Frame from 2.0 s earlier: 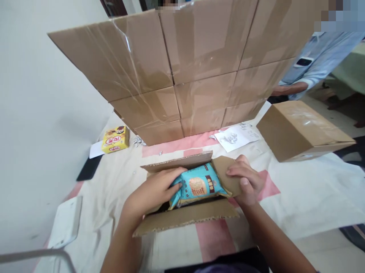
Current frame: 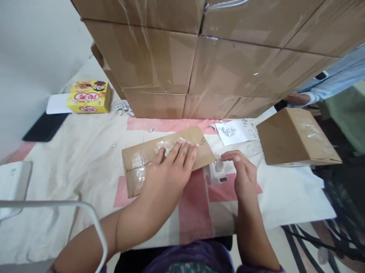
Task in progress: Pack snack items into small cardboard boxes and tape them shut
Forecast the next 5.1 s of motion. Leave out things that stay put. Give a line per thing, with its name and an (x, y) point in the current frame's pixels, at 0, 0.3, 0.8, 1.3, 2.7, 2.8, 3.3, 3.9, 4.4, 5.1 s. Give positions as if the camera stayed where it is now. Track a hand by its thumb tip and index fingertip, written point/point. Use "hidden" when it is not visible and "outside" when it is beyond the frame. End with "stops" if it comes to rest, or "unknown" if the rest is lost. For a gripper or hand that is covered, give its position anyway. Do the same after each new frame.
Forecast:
long brown cardboard box with tape marks: (167, 158) (161, 154) (145, 155) stops
left hand: (183, 168)/(195, 149) (184, 165)/(196, 151) (220, 186)/(228, 170) (219, 184)/(216, 154) (221, 185)/(216, 156) (220, 185)/(215, 156) (217, 186)/(215, 158) (214, 184)/(216, 159) (215, 184)/(217, 159) (218, 183)/(216, 158)
right hand: (235, 158)/(222, 162) (232, 163)/(224, 173) (232, 166)/(223, 165) (229, 171)/(229, 179) (222, 189)/(231, 206) (220, 188)/(230, 205) (217, 184)/(226, 199) (218, 183)/(228, 200) (218, 183)/(229, 199) (224, 190)/(232, 209)

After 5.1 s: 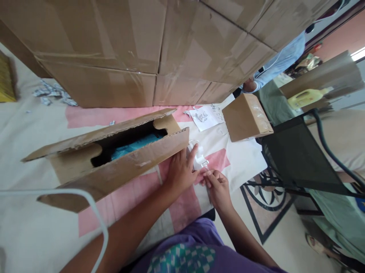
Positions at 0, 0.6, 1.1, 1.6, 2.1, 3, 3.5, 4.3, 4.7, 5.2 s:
long brown cardboard box with tape marks: (117, 159) (117, 159) (117, 159) (117, 159) (117, 159) (117, 159) (124, 154) (127, 144) (128, 145) (126, 140)
strip of clear tape: hidden hidden hidden hidden (203, 172) (205, 173) (130, 148) (129, 136) (133, 139) (133, 134)
left hand: (200, 167)/(196, 144) (200, 168)/(196, 144) (201, 168)/(196, 144) (198, 167)/(196, 144) (198, 168)/(198, 146) (180, 170)/(174, 184) (98, 133)/(90, 158) (92, 120)/(79, 141) (116, 142)/(91, 146) (119, 143)/(91, 113)
right hand: (208, 172)/(215, 185) (213, 170)/(223, 184) (206, 171)/(215, 184) (202, 167)/(212, 179) (205, 178)/(210, 193) (204, 167)/(210, 179) (155, 154)/(149, 132) (158, 157)/(154, 133) stops

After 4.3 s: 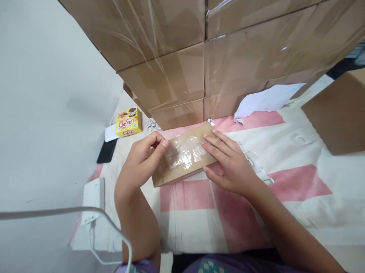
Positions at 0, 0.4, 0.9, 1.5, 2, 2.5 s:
strip of clear tape: (184, 149) (187, 151) (187, 148) (187, 155) (186, 159) (185, 159)
left hand: (166, 141)/(161, 152) (177, 153)/(166, 155) (179, 153)/(166, 136) (178, 158)/(174, 142) (175, 174)/(173, 143) (175, 171)/(174, 142)
right hand: (205, 166)/(200, 146) (205, 167)/(200, 145) (205, 165)/(201, 145) (201, 176)/(202, 157) (235, 130)/(223, 132) (215, 124)/(211, 122)

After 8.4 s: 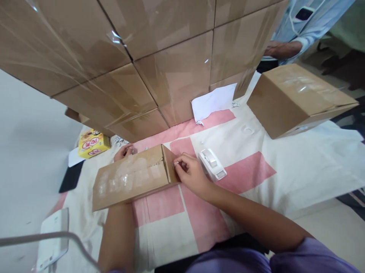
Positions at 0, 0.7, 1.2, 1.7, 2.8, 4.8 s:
long brown cardboard box with tape marks: (135, 177) (135, 177) (135, 177) (135, 177) (135, 177) (281, 149)
right hand: (177, 163)/(174, 166) (180, 169)/(174, 170) (180, 172)/(175, 170) (182, 171)/(177, 171) (181, 179)/(175, 173) (324, 174)/outside

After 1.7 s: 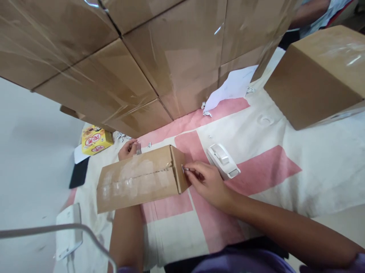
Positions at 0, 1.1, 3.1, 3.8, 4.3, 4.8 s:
long brown cardboard box with tape marks: (141, 177) (141, 177) outside (345, 93) stops
left hand: (136, 144)/(136, 142) (136, 144)/(136, 142) (137, 144)/(138, 143) (129, 141)/(135, 145) (111, 145)/(107, 139) unknown
right hand: (189, 171)/(183, 171) (188, 181)/(181, 174) outside (308, 159)/(339, 155) (159, 154)/(174, 161) unknown

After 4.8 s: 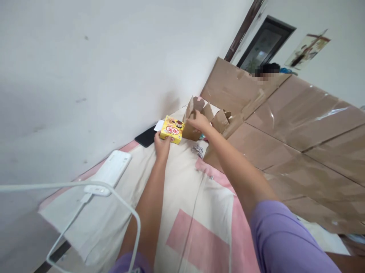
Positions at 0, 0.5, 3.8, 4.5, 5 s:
yellow snack box: (172, 129) (173, 129) (208, 259) (301, 248) outside
small brown cardboard box with notched flaps: (192, 120) (189, 118) (271, 236) (253, 248) (238, 232)

